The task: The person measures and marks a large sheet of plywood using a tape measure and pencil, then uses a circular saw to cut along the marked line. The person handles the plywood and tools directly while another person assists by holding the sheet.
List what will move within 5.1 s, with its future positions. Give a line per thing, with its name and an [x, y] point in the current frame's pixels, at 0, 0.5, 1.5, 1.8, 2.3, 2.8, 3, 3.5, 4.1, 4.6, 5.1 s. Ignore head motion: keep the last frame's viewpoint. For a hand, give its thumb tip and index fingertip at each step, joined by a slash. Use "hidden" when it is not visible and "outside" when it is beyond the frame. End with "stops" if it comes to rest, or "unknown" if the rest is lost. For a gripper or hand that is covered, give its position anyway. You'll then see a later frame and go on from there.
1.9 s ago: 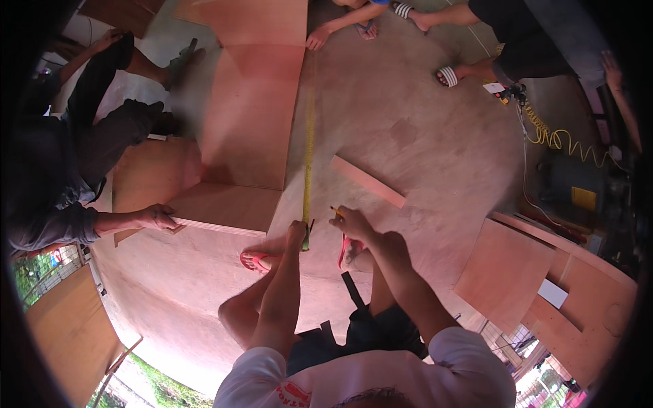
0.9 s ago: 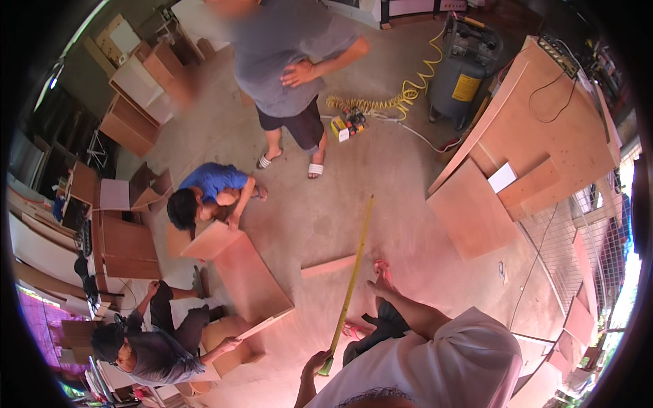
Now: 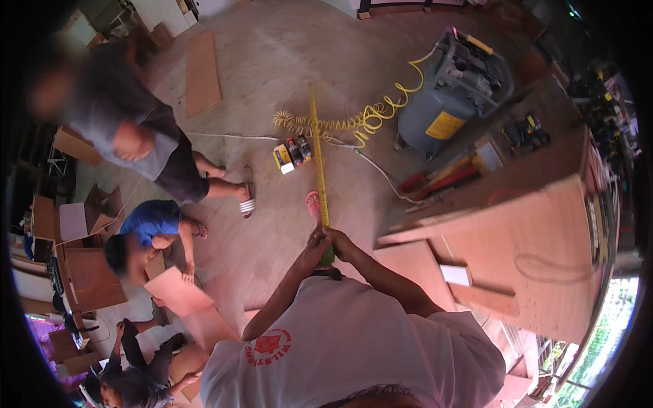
green tape measure with yellow blade: [326, 255] [330, 121] [302, 22] [276, 10] outside outside outside outside outside outside outside
yellow pencil: hidden hidden [280, 29] hidden hidden hidden hidden hidden outside outside outside
left hand: [326, 236]/[328, 234] [303, 113]/[308, 120] [279, 28]/[284, 31] [266, 6]/[275, 11] outside outside outside outside outside outside outside
right hand: [324, 225]/[316, 234] [320, 105]/[317, 114] [293, 19]/[294, 22] [272, 6]/[271, 9] outside outside outside outside outside outside outside

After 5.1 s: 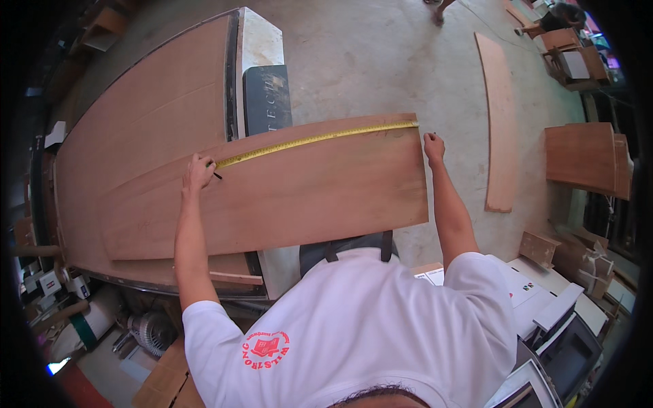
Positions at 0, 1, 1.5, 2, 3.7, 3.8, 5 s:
green tape measure with yellow blade: [207, 167] [198, 163] [196, 162] [200, 160] [202, 159] [202, 159] [203, 185]
yellow pencil: [432, 137] [446, 129] [363, 119] [245, 120] [234, 138] stops
left hand: [213, 165]/[211, 162] [202, 158]/[199, 156] [200, 157]/[197, 155] [200, 157]/[198, 156] [202, 157]/[199, 155] [203, 158]/[200, 155] [205, 180]/[203, 179]
right hand: [425, 133]/[427, 134] [439, 126]/[442, 126] [366, 120]/[361, 121] [242, 121]/[243, 123] [228, 143]/[232, 140] stops

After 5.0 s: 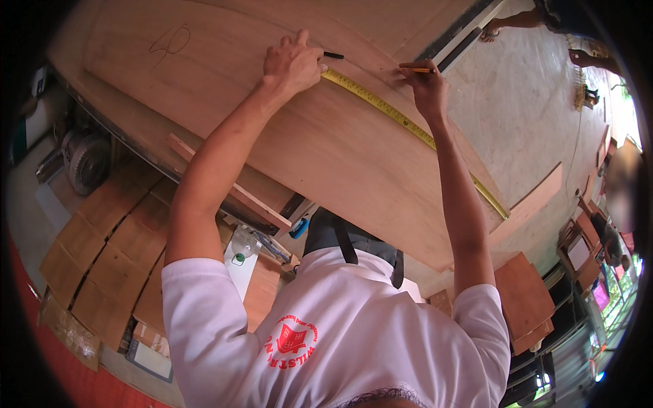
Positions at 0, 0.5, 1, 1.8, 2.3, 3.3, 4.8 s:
green tape measure with yellow blade: [311, 67] [313, 67] [312, 65] [303, 54] [275, 132] [250, 139] [255, 152]
yellow pencil: [416, 69] [413, 68] [469, 82] [503, 211] [464, 255] [460, 258] [323, 178]
left hand: [322, 66]/[316, 58] [322, 66]/[314, 58] [320, 66]/[310, 58] [304, 57]/[295, 50] [265, 120]/[259, 110] [261, 145]/[253, 135] [262, 152]/[256, 143]
right hand: [404, 67]/[406, 64] [404, 66]/[405, 64] [461, 73]/[463, 72] [500, 204]/[497, 208] [462, 245]/[458, 245] [459, 251]/[456, 246] [312, 179]/[316, 174]

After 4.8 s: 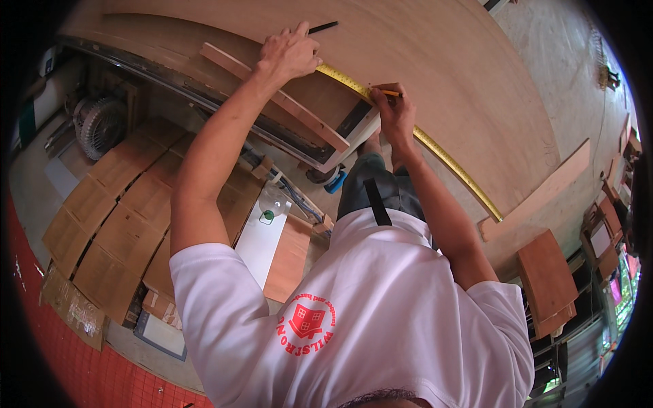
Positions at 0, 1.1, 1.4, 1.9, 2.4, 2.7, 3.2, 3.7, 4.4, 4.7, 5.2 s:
green tape measure with yellow blade: [307, 61] [309, 60] [309, 61] [306, 70] [290, 93] stops
yellow pencil: [387, 92] [386, 88] [385, 88] [384, 98] [385, 97] [386, 97] [384, 95] [391, 106] [389, 89] [386, 87] [460, 104]
left hand: [316, 60]/[308, 52] [316, 60]/[310, 52] [317, 60]/[309, 53] [313, 67]/[307, 57] [301, 91]/[292, 83] [300, 92]/[291, 85] [300, 94]/[291, 88] [299, 95]/[291, 89] [299, 96]/[291, 90] [298, 95]/[291, 89] [297, 93]/[290, 84]
right hand: [375, 91]/[378, 89] [373, 87]/[378, 87] [374, 87]/[378, 88] [373, 93]/[375, 91] [374, 99]/[371, 94] [377, 95]/[375, 88] [380, 97]/[375, 89] [381, 108]/[378, 103] [378, 90]/[377, 85] [377, 89]/[376, 86] [451, 93]/[450, 93]

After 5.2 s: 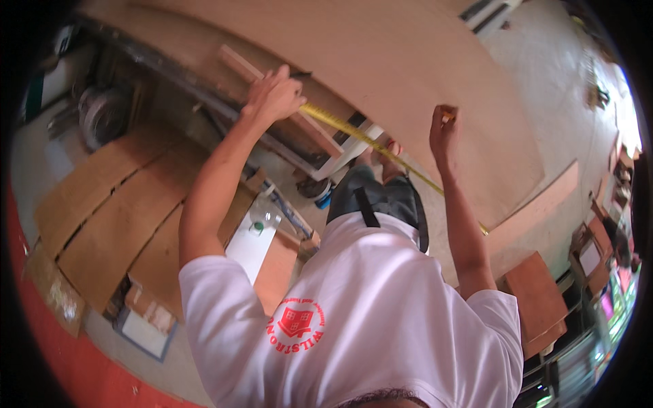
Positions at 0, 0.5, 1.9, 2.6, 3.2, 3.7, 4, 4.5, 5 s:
green tape measure with yellow blade: [294, 102] [297, 71] [305, 71] [306, 70] [294, 76] [336, 87] [285, 8] outside outside
yellow pencil: [446, 118] [476, 222] [467, 223] [466, 223] [486, 216] [410, 89] [426, 129] [413, 127] [334, 145]
left hand: [300, 100]/[294, 92] [301, 74]/[292, 65] [316, 74]/[309, 67] [316, 74]/[309, 66] [302, 83]/[298, 73] [354, 96]/[344, 68] [302, 13]/outside [322, 13]/outside [309, 106]/[318, 113]
right hand: [437, 108]/[437, 108] [471, 216]/[469, 218] [469, 217]/[468, 221] [468, 216]/[467, 218] [488, 209]/[486, 213] [393, 86]/[392, 87] [412, 129]/[407, 129] [406, 131]/[402, 135] [341, 149]/[331, 147]

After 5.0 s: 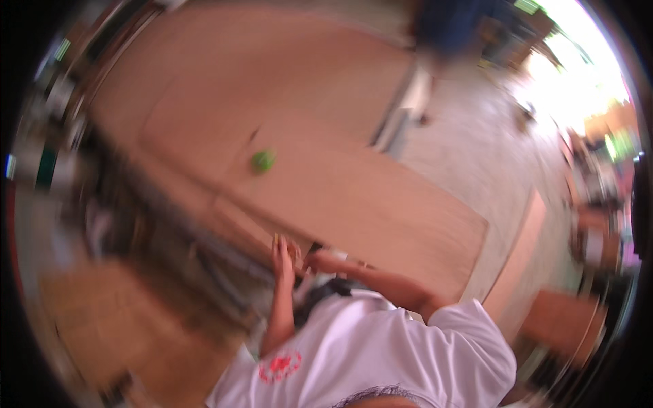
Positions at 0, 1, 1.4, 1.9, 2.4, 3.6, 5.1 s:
yellow pencil: [304, 267] [294, 274] [339, 234] [319, 263] [315, 265] [308, 266] [307, 259]
narrow wooden strip: [252, 231] [282, 209] [356, 197] [354, 201] [346, 195] [346, 189] [343, 201]
left hand: [280, 239]/[288, 244] [304, 270]/[297, 274] [341, 236]/[335, 223] [333, 255]/[326, 263] [326, 255]/[320, 264] [322, 258]/[315, 267] [319, 249]/[316, 253]
right hand: [310, 270]/[302, 269] [361, 203]/[362, 206] [385, 153]/[390, 150] [389, 146]/[390, 140] [380, 142]/[383, 136] stops

